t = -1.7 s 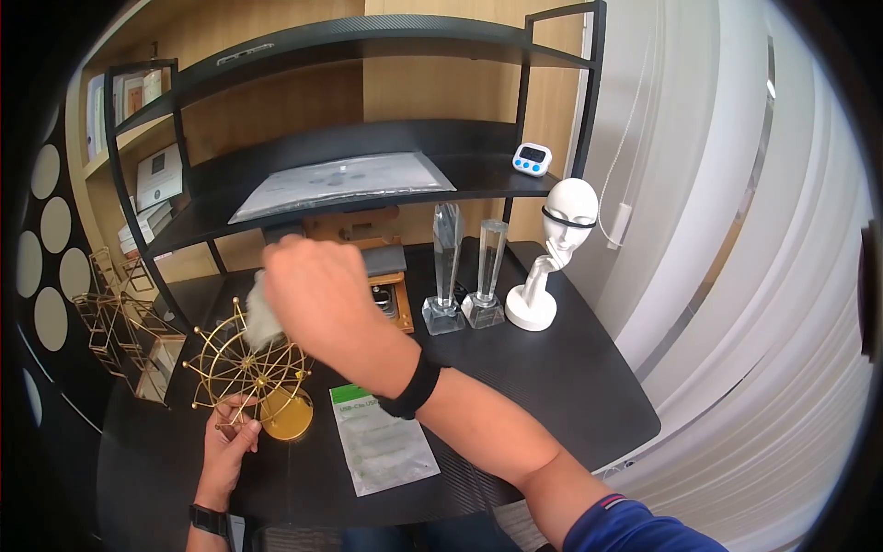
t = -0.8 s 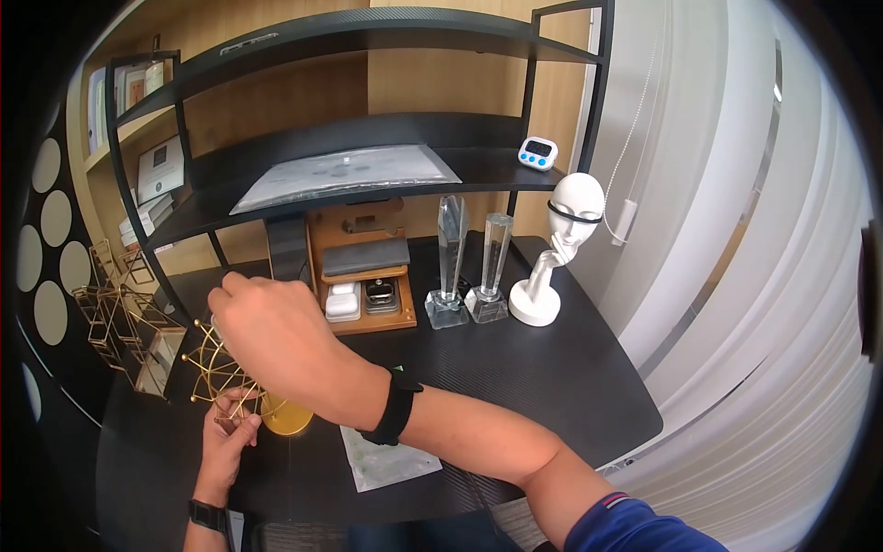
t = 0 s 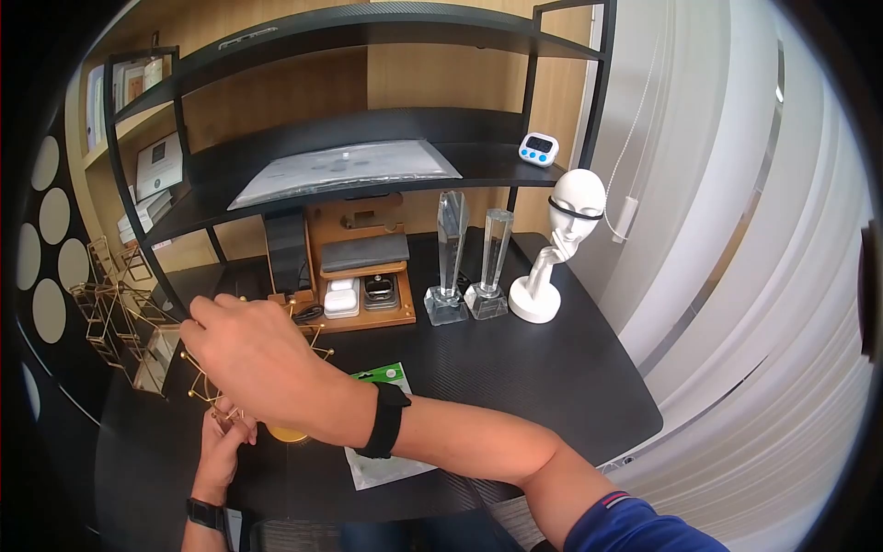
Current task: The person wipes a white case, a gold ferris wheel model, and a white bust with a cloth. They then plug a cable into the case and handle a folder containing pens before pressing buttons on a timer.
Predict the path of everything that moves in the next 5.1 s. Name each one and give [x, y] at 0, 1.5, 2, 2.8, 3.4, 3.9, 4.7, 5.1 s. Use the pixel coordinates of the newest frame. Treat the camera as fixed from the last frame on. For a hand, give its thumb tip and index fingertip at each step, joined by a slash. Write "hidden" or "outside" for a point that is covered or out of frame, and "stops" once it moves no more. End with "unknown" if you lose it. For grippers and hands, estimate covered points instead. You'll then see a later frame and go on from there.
small grey cleaning cloth: hidden [223, 324] [231, 343] [227, 335] [223, 334] [223, 330] [237, 341] [237, 337]
right hand: [216, 367]/[209, 346] [246, 302]/[244, 285] [252, 309]/[246, 291] [259, 321]/[257, 305] [255, 308]/[254, 294] [246, 304]/[242, 284] [257, 310]/[254, 299] [257, 299]/[254, 291]

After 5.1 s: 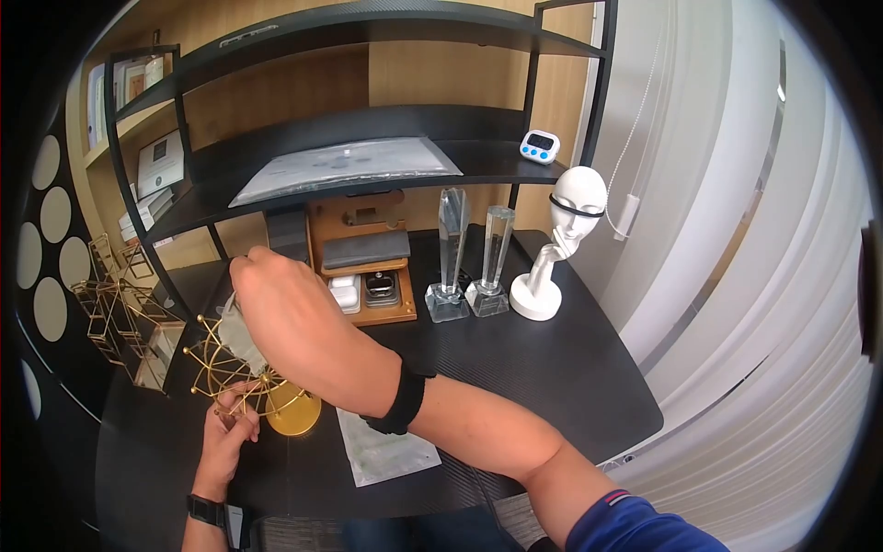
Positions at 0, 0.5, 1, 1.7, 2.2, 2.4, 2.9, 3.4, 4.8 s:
gold ferris wheel model with round base: [252, 373] [252, 373] [260, 364] [266, 356] [269, 354] [263, 357] [265, 352] stops
small grey cleaning cloth: [239, 334] [238, 335] [256, 320] [281, 328] [302, 380] [299, 382] [302, 394] [303, 390] [286, 374]
right hand: [258, 296]/[255, 289] [255, 299]/[252, 289] [274, 282]/[270, 272] [294, 300]/[290, 287] [318, 367]/[302, 348] [319, 376]/[300, 358] [325, 394]/[298, 376] [328, 394]/[303, 370] [332, 407]/[301, 376]

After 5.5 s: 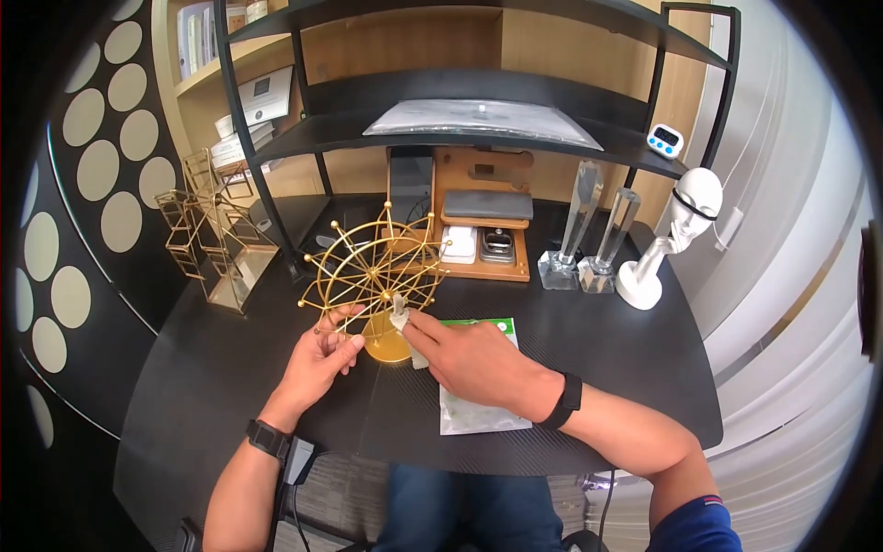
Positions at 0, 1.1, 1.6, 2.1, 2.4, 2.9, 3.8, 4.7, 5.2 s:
small grey cleaning cloth: [403, 323] [396, 340] [386, 342] [386, 340] [390, 339] [391, 345] [390, 353] [401, 339] [409, 364]
left hand: [362, 339]/[361, 310] [360, 337]/[361, 308] [359, 339]/[360, 310] [360, 337]/[362, 307] [362, 340]/[362, 310] [361, 340]/[366, 311] [363, 342]/[367, 313] [370, 355]/[371, 322] [372, 365]/[373, 338]
right hand: [440, 362]/[415, 325] [430, 368]/[401, 339] [427, 375]/[394, 357] [424, 370]/[392, 340] [429, 367]/[395, 330] [427, 367]/[400, 336] [429, 374]/[393, 347] [430, 362]/[405, 329] [427, 362]/[411, 335]

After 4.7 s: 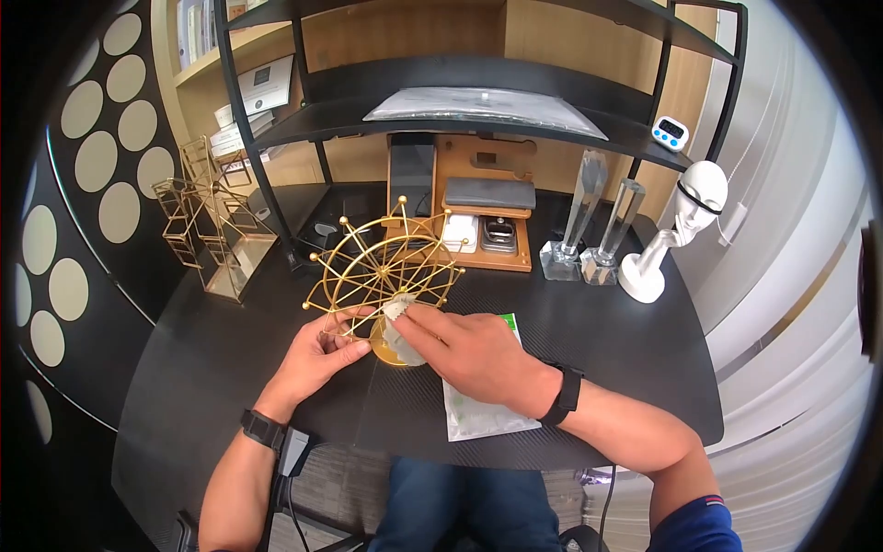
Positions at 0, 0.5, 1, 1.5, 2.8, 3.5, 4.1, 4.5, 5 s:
small grey cleaning cloth: [400, 328] [409, 354] [403, 355] [388, 342] [382, 340] [390, 335] [393, 332] [391, 331] [381, 335]
left hand: [369, 344]/[370, 311] [371, 355]/[371, 327] [373, 353]/[377, 333] [370, 351]/[374, 336] [362, 340]/[369, 342] stops
right hand: [429, 353]/[405, 318] [427, 352]/[411, 324] [423, 354]/[402, 330] [420, 363]/[387, 335] [423, 370]/[386, 343] [423, 356]/[394, 328] [424, 359]/[394, 327] [424, 360]/[394, 328] [425, 368]/[391, 338]

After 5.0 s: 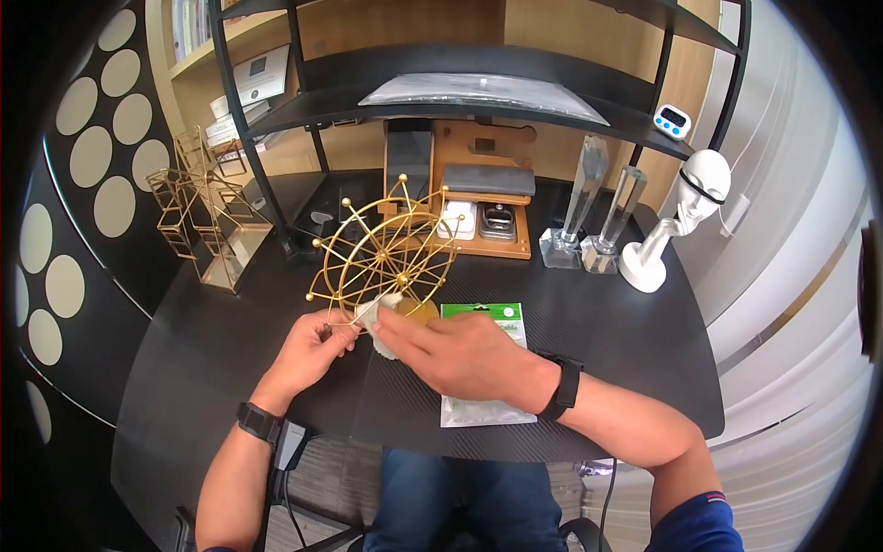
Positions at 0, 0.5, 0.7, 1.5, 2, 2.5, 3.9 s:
right hand: [422, 357]/[387, 327] [420, 355]/[387, 324] [423, 357]/[388, 330] [419, 359]/[378, 335] [421, 352]/[375, 324] [425, 340]/[387, 302] [427, 343]/[385, 308]

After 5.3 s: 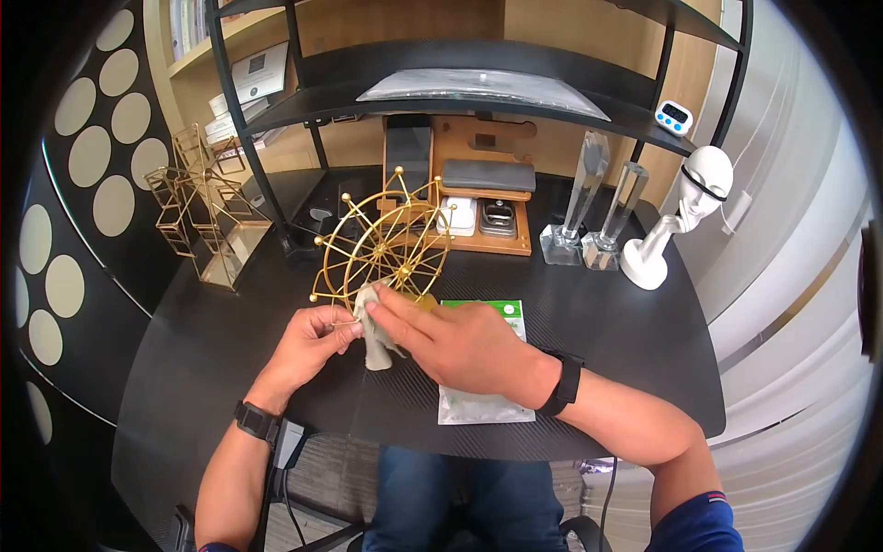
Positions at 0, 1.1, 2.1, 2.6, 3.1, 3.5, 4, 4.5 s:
small grey cleaning cloth: [374, 327] [382, 304] [377, 310] [374, 317] [384, 313] [381, 308] [381, 308] [369, 314]
clear plastic packet with green top: [486, 363] [486, 363] [479, 367] [474, 370] [474, 370] [474, 370] [474, 370] [462, 380]
right hand: [417, 342]/[375, 311] [432, 328]/[389, 279] [421, 326]/[376, 274] [422, 330]/[371, 277] [430, 323]/[381, 268] [429, 326]/[385, 272] [425, 330]/[384, 271] [419, 340]/[365, 279]

